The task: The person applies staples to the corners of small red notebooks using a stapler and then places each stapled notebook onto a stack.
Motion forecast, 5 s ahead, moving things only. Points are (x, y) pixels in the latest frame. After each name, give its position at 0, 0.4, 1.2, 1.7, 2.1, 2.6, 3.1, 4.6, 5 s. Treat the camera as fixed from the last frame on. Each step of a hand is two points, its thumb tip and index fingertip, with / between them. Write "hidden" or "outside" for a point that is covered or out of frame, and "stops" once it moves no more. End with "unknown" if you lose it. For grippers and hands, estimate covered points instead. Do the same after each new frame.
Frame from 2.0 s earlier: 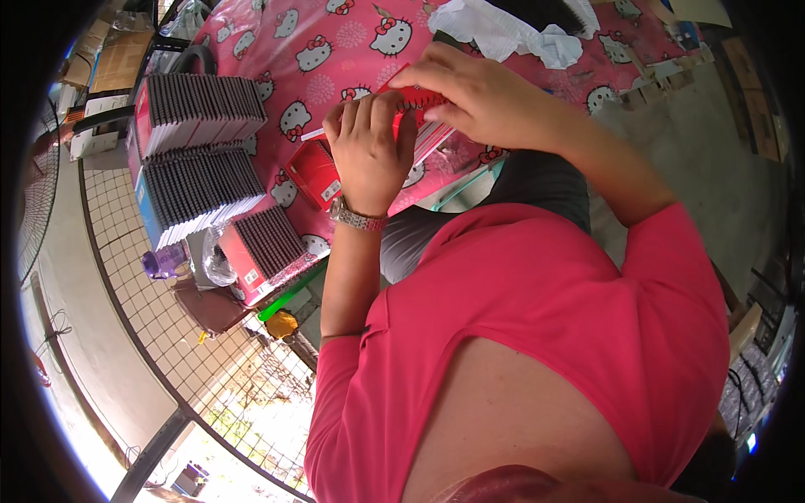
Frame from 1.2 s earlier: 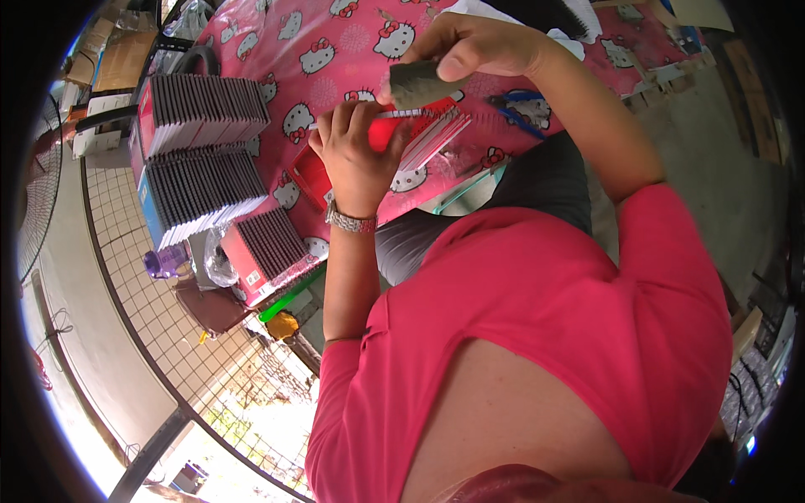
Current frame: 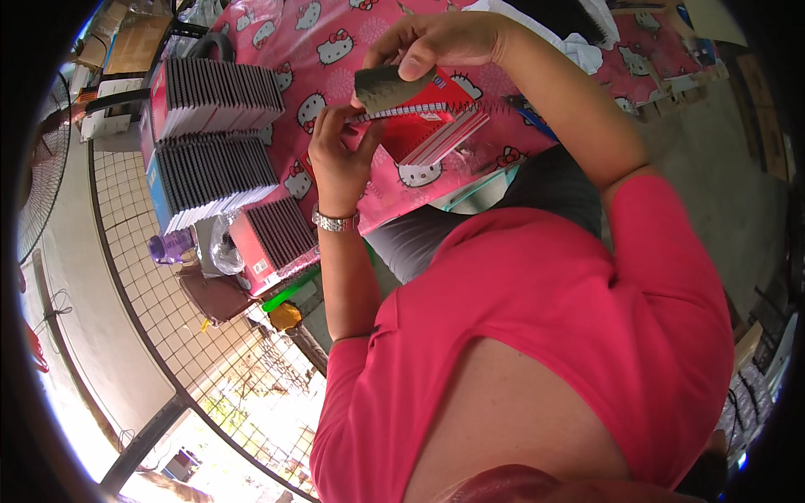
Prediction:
dark green rubber pad: (390, 87) (403, 34) (492, 55) stops
blue-handled pliers: (531, 114) (531, 114) (436, 137) (409, 152) (516, 105) (524, 110) stops
small red notebook: (402, 126) (401, 116) (399, 102) (403, 94) (330, 170) stops
small red notebook: (440, 93) (440, 93) (440, 93) (440, 93) (440, 93) (422, 108) (425, 110) (426, 119) (435, 120)
black spiral coil: (428, 108) (396, 99) (392, 79) (386, 82) hidden hidden hidden hidden hidden
left hand: (382, 124)/(361, 108) (370, 117)/(353, 106) (365, 115)/(359, 107) (365, 129)/(357, 118) (327, 197)/(315, 201) (447, 128)/(441, 112) (406, 103)/(405, 86) (412, 108)/(405, 99) (426, 114)/(419, 93)
right hand: (399, 101)/(376, 96) (413, 57)/(406, 40) (445, 142)/(430, 96) (416, 161)/(406, 144) (517, 104)/(513, 84) (518, 5)/outside outside (441, 93)/(422, 83) (442, 98)/(428, 71)

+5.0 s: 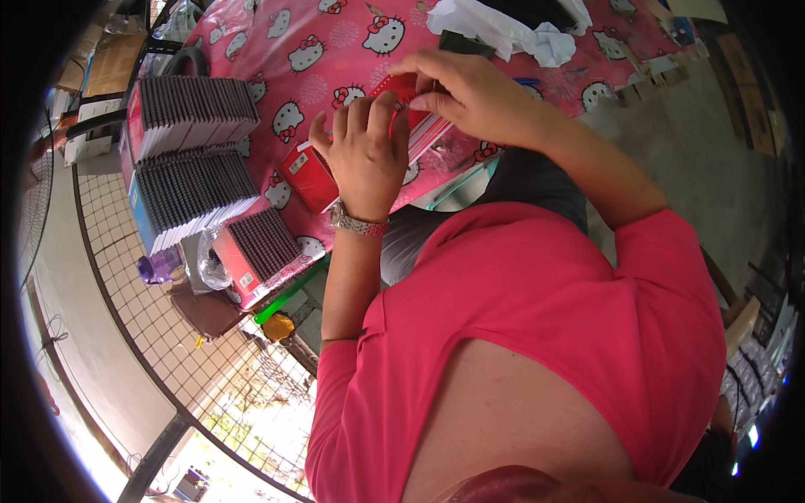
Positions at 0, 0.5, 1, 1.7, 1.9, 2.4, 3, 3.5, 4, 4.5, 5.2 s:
dark green rubber pad: (464, 44) (441, 43) (390, 93) (377, 82) (363, 89) (347, 90) (372, 98) (341, 99) (396, 75) (452, 57) (452, 57)
small red notebook: (398, 121) (384, 131) (378, 132) (376, 132) (376, 127) (374, 122) (387, 127) (380, 126) (382, 111) (371, 112) (374, 128)
black spiral coil: (425, 97) (458, 92) (413, 113) (410, 110) (386, 111) (385, 106) (395, 114) (389, 113) (363, 100) (349, 105) hidden
left hand: (398, 114)/(390, 93) (394, 122)/(382, 99) (384, 129)/(363, 115) (371, 130)/(348, 117) (355, 128)/(336, 116) (349, 125)/(326, 119) (363, 127)/(342, 118) (351, 125)/(312, 110) (351, 117)/(334, 115) (348, 120)/(333, 116) (347, 124)/(318, 119)
right hand: (413, 96)/(398, 69) (428, 57)/(436, 34) (414, 85)/(382, 92) (394, 77)/(378, 78) (390, 92)/(396, 81) (369, 81)/(355, 78) (395, 102)/(375, 92) (369, 98)/(355, 92) (381, 88)/(398, 75) (362, 108)/(350, 94) (370, 111)/(354, 104)

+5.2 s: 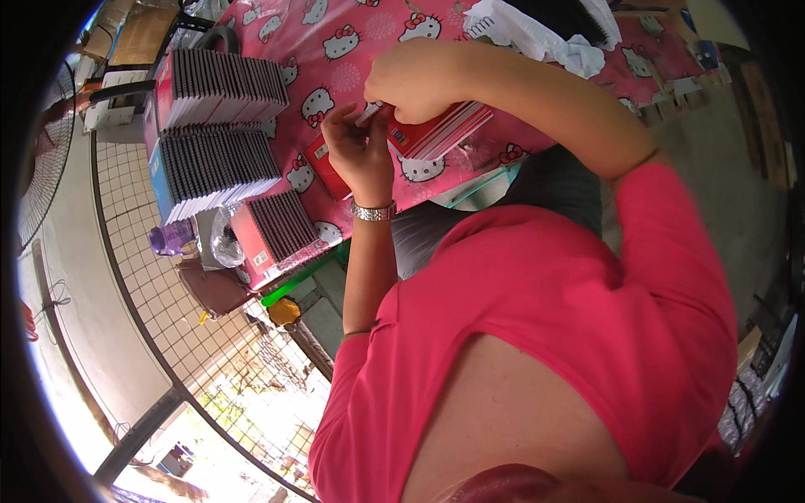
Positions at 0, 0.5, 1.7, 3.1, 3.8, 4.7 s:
blue-handled pliers: (529, 105) (529, 105) (440, 126) (528, 109) stops
small red notebook: (405, 121) (400, 110) (413, 90) (346, 154) stops
small red notebook: (413, 135) (413, 135) (413, 135) (426, 104) (393, 104) (412, 116)
left hand: (380, 114)/(352, 106) (381, 113)/(366, 113) (373, 105)/(367, 104) (408, 86)/(400, 76) (357, 95)/(332, 93) (429, 105)/(424, 91)
right hand: (405, 103)/(389, 95) (399, 94)/(392, 90) (446, 137)/(439, 92) (518, 1)/(529, 2) (431, 133)/(411, 111) (446, 135)/(451, 74)

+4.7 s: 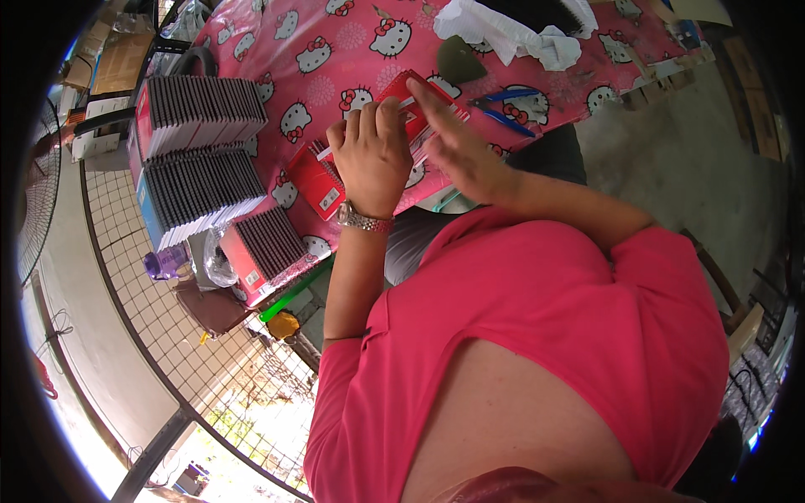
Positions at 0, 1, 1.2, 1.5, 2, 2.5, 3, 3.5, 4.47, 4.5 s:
dark green rubber pad: (459, 60) (459, 60) (451, 55) (451, 58) (448, 63) (419, 93) (384, 93) (358, 89) (442, 51) (442, 51)
blue-handled pliers: (501, 107) (501, 107) (501, 107) (501, 107) (501, 107) (501, 107) (501, 107) (501, 107) (411, 142) (390, 144)
small red notebook: (377, 132) (370, 142) (384, 131) (378, 135) (383, 141) (384, 136) (381, 137) (370, 135) (354, 116) (354, 114)
black spiral coil: hidden (456, 125) (461, 110) (466, 107) (456, 106) (433, 114) (405, 114) (384, 115) (360, 86) (360, 87)
left hand: (400, 115)/(394, 100) (409, 128)/(402, 109) (414, 126)/(409, 107) (413, 130)/(405, 113) (406, 126)/(388, 113) (399, 125)/(375, 112) (365, 133)/(347, 121) (360, 130)/(344, 119) (344, 126)/(339, 121) (344, 127)/(339, 121)
right hand: (418, 145)/(419, 81) (426, 93)/(411, 77) (445, 66)/(445, 38) (446, 68)/(445, 38) (455, 74)/(447, 55) (424, 109)/(405, 99) (394, 110)/(378, 98) (365, 98)/(358, 107) (416, 147)/(402, 111) (404, 152)/(387, 117)

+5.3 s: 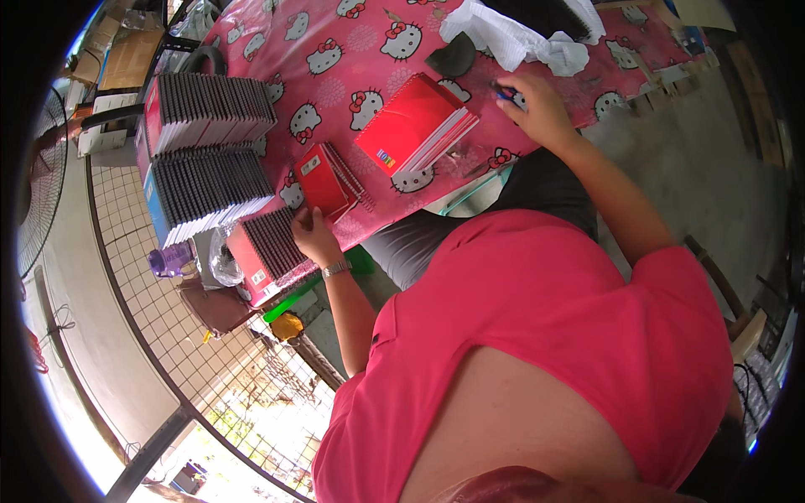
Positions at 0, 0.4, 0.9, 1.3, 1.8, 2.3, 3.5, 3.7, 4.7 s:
dark green rubber pad: (453, 57) (453, 57) (453, 57) (453, 57) (453, 57) (453, 57) (453, 57) (450, 59) (426, 102)
blue-handled pliers: (507, 93) (517, 111) stops
small red notebook: (407, 122) (406, 120) (398, 123) (374, 119) (418, 129) (411, 134) (397, 145) (406, 142) (407, 146)
left hand: (313, 205)/(307, 206) (367, 105)/(365, 100) (392, 98)/(394, 89) (338, 122)/(343, 112) (432, 152)/(432, 134) (400, 129)/(398, 122) (427, 138)/(423, 115) (435, 136)/(428, 116) (393, 144)/(375, 132)
right hand: (496, 105)/(496, 80) (461, 115)/(446, 87) (449, 110)/(430, 79) (409, 118)/(429, 79) (467, 22)/(472, 15) (493, 11)/outside (448, 116)/(425, 95) (445, 70)/(445, 54) (445, 116)/(407, 113)

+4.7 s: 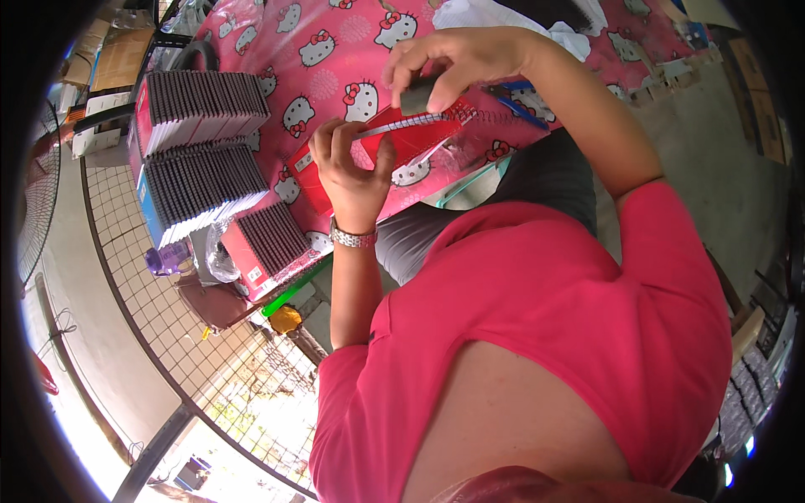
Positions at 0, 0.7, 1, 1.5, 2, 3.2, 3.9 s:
dark green rubber pad: (421, 96) (395, 111) (398, 67) (460, 54) stops
blue-handled pliers: (516, 101) (516, 101) (516, 101) (518, 104) (389, 159) (503, 95) (503, 95)
small red notebook: (402, 140) (407, 142) (409, 133) (406, 116) (401, 104) (318, 180) (318, 180)
black spiral coil: (447, 118) (421, 123) (399, 116) (384, 87) (382, 88) hidden hidden
left hand: (388, 138)/(369, 126) (382, 137)/(366, 123) (374, 132)/(361, 120) (359, 125)/(352, 116) (366, 133)/(358, 120) (430, 148)/(432, 132) (436, 100)/(410, 101)
right hand: (442, 110)/(402, 106) (410, 123)/(379, 116) (411, 89)/(393, 69) (513, 122)/(515, 84) (408, 179)/(388, 136) outside outside

